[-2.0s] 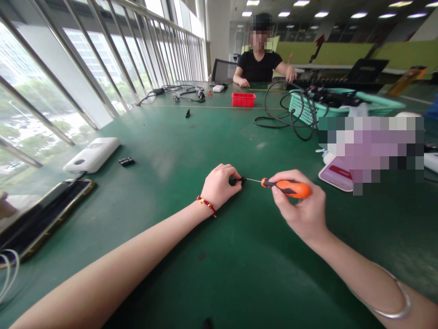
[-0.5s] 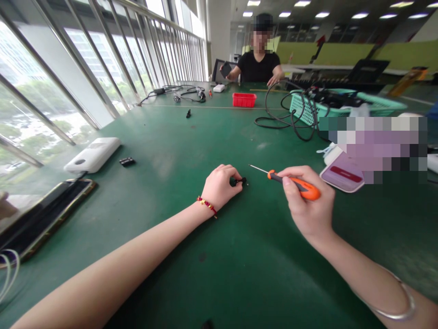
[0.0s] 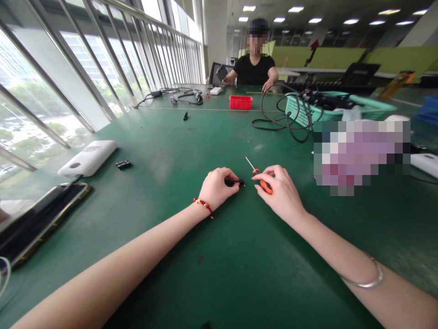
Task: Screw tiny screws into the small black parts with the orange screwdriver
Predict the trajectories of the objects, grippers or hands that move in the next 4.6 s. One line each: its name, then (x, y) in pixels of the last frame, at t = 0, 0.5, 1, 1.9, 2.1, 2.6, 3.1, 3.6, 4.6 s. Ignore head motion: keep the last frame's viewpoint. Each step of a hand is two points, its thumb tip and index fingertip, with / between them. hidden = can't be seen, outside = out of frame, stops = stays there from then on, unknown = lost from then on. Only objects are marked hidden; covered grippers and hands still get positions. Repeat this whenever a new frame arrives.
orange screwdriver: (261, 180) (255, 173) (259, 176) (256, 176) (257, 176) (259, 175) (261, 173) stops
right hand: (258, 186)/(253, 182) (246, 183)/(246, 187) (254, 182)/(255, 183) (248, 181)/(249, 182) stops

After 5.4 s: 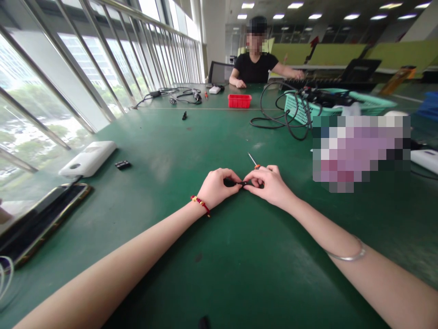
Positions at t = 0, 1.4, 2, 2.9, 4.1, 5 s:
orange screwdriver: (259, 170) (266, 176) (269, 176) (262, 179) (262, 176) (288, 166)
small black plastic part: (240, 184) (240, 185) (241, 188) (153, 179) (161, 180) (244, 188)
left hand: (240, 186)/(241, 185) (244, 186)/(244, 185) (243, 193)/(243, 193) (152, 183)/(147, 182) (161, 182)/(156, 180) (246, 189)/(245, 189)
right hand: (244, 187)/(246, 185) (247, 183)/(252, 191) (271, 172)/(263, 172) (268, 179)/(258, 179) (268, 175)/(260, 172) (272, 171)/(275, 172)

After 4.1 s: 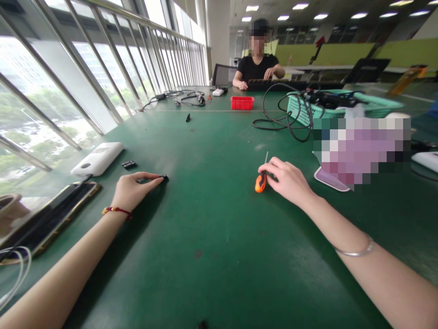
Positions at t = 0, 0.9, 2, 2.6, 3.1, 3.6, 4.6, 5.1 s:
orange screwdriver: (262, 176) (286, 167) (286, 170) (286, 171) (281, 174) (285, 179) (283, 184) (282, 185)
small black plastic part: (164, 179) (245, 188) (244, 187) (244, 187) (245, 188) (238, 185) stops
left hand: (164, 181)/(160, 179) (246, 189)/(245, 189) (246, 190)/(245, 189) (246, 190)/(246, 189) (245, 190)/(246, 190) (241, 186)/(241, 187) stops
right hand: (268, 175)/(260, 173) (270, 171)/(274, 172) (271, 170)/(280, 161) (268, 174)/(280, 157) (266, 177)/(276, 161) (274, 172)/(283, 179) (269, 175)/(280, 162) (266, 178)/(272, 170)

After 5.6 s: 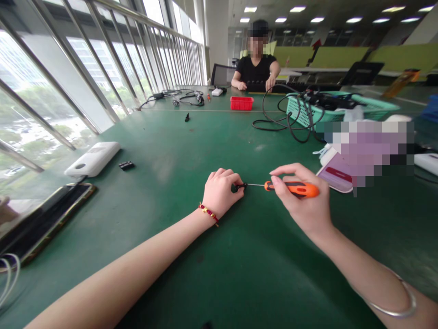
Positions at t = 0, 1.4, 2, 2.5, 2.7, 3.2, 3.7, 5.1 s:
orange screwdriver: (286, 187) (285, 189) (285, 187) (285, 187) (281, 191) (279, 190) (279, 196) (272, 192)
right hand: (270, 181)/(275, 173) (271, 180)/(286, 155) (272, 179)/(280, 163) (272, 181)/(279, 181) (268, 187)/(276, 190) (265, 187)/(273, 189) (263, 191)/(267, 182) (257, 195)/(270, 164)

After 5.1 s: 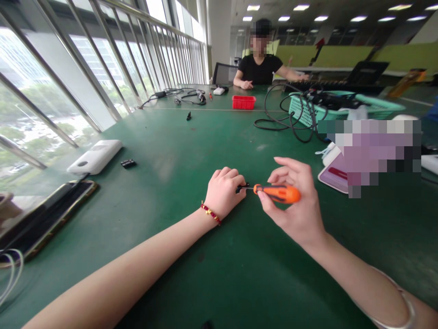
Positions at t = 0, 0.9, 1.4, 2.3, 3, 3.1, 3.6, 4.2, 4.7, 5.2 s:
orange screwdriver: (274, 192) (280, 197) (278, 191) (279, 196) (281, 202) (280, 202) (279, 202) (275, 186) (278, 195) (276, 182)
right hand: (259, 194)/(272, 164) (261, 194)/(281, 160) (263, 194)/(274, 166) (263, 194)/(269, 175) (260, 196)/(265, 181) (261, 196)/(265, 182) (263, 196)/(266, 179) (266, 193)/(280, 166) (265, 194)/(269, 173) (265, 181)/(264, 175)

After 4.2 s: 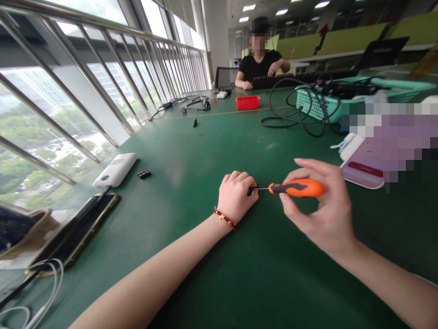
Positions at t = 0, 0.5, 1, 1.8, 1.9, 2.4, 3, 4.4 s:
orange screwdriver: (291, 188) (294, 197) (290, 183) (268, 186) (268, 187) (269, 183) (272, 187) (290, 176)
small black plastic part: (253, 189) (254, 190) (248, 187) (256, 189) (256, 189) (254, 189) (256, 190) (220, 193)
left hand: (254, 191)/(254, 192) (254, 191)/(254, 192) (250, 188)/(249, 190) (255, 191)/(255, 191) (256, 191)/(255, 191) (254, 190)/(254, 191) (256, 193)/(256, 192) (218, 198)/(217, 197)
right hand: (281, 196)/(294, 167) (280, 197)/(282, 175) (279, 183)/(277, 177) (262, 192)/(259, 187) (263, 192)/(259, 188) (262, 193)/(259, 184) (264, 193)/(261, 190) (281, 176)/(276, 178)

